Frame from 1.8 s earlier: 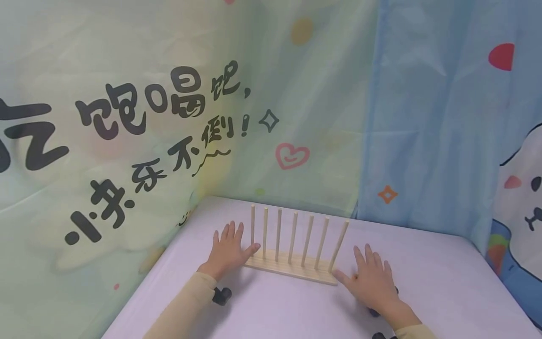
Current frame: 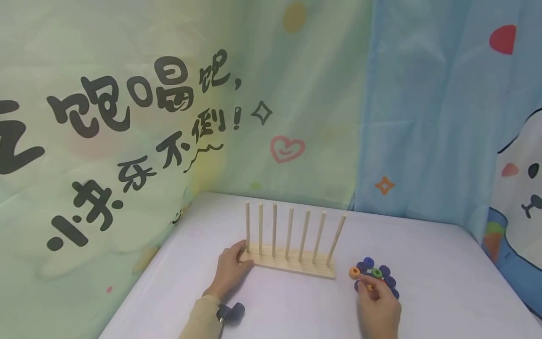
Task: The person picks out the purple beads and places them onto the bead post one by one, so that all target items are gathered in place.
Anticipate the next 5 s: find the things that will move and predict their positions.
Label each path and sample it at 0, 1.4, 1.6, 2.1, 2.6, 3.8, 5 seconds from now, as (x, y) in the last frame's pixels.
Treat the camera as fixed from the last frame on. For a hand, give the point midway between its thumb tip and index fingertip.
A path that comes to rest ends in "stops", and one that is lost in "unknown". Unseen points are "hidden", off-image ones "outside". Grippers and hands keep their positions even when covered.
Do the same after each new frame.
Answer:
purple bead: hidden (363, 293) (360, 295) (359, 296) (351, 285) (313, 258) (286, 231)
right hand: (366, 277) (365, 287) (363, 289) (361, 290) (352, 281) (316, 253) (289, 229)

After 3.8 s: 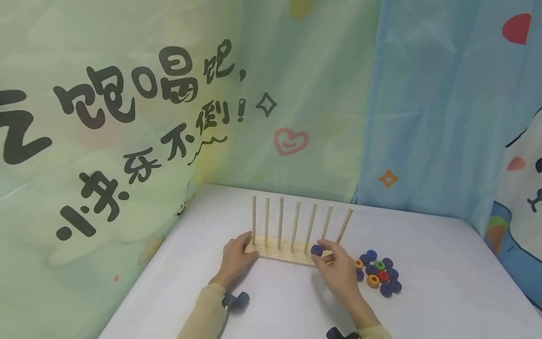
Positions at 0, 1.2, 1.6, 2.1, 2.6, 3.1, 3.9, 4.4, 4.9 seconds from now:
purple bead: (317, 250) (291, 224) (285, 213) (276, 203) (267, 196) (260, 194) (256, 194) (255, 199) (254, 243)
right hand: (320, 246) (294, 223) (289, 212) (279, 202) (271, 196) (264, 193) (261, 193) (261, 196) (264, 196)

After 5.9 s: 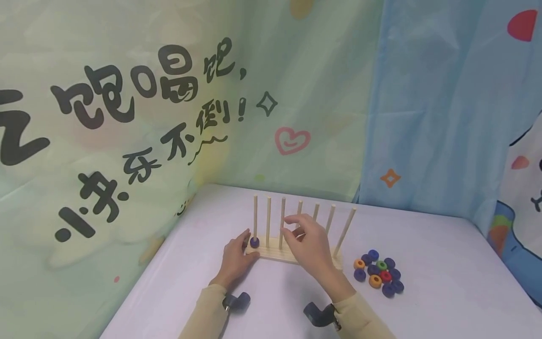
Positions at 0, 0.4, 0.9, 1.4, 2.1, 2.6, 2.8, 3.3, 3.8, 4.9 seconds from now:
purple bead: (360, 275) (360, 275) (360, 275) (360, 275) (360, 275) (360, 275) (360, 275) (360, 275) (362, 274) (346, 271)
right hand: (290, 224) (300, 238) (314, 251) (330, 254) (340, 264) (354, 261) (360, 261) (367, 267) (365, 271) (346, 267)

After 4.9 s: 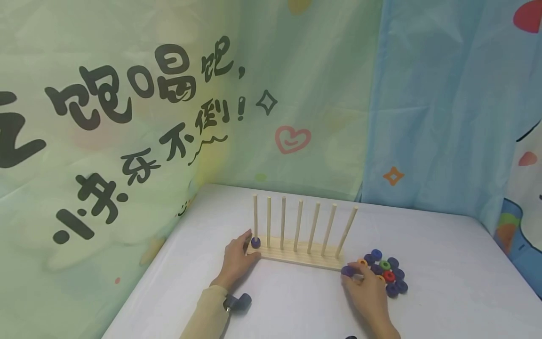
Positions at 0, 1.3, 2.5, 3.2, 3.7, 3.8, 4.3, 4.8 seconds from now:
purple bead: (347, 271) (315, 276) (315, 269) (303, 256) (291, 247) (289, 245) (280, 233) (268, 227)
right hand: (349, 267) (318, 273) (320, 264) (307, 253) (295, 244) (293, 242) (284, 231) (273, 226)

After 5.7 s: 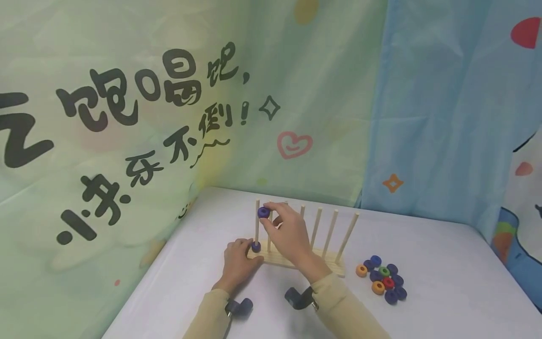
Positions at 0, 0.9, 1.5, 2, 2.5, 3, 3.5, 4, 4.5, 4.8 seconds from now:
purple bead: (263, 213) (259, 197) (258, 200) (256, 222) (256, 242) stops
right hand: (270, 211) (264, 197) (263, 199) (263, 201) (261, 203) (266, 221) (280, 235) (294, 254) (313, 265) (322, 271)

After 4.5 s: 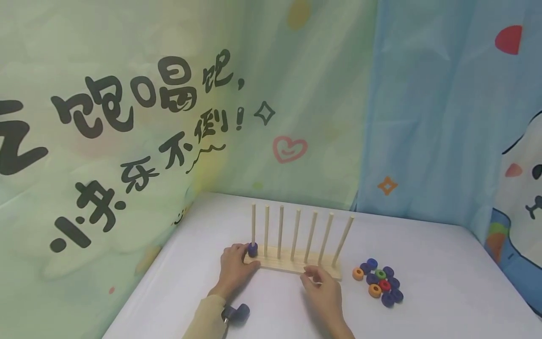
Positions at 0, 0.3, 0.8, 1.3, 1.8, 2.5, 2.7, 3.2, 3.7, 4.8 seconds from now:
purple bead: (388, 299) (388, 299) (388, 299) (388, 299) (388, 299) (388, 299) (388, 299) (388, 294) (383, 292) (372, 284)
right hand: (309, 268) (319, 274) (329, 278) (345, 276) (364, 275) (382, 280) (386, 283) (387, 287) (386, 287) (372, 279)

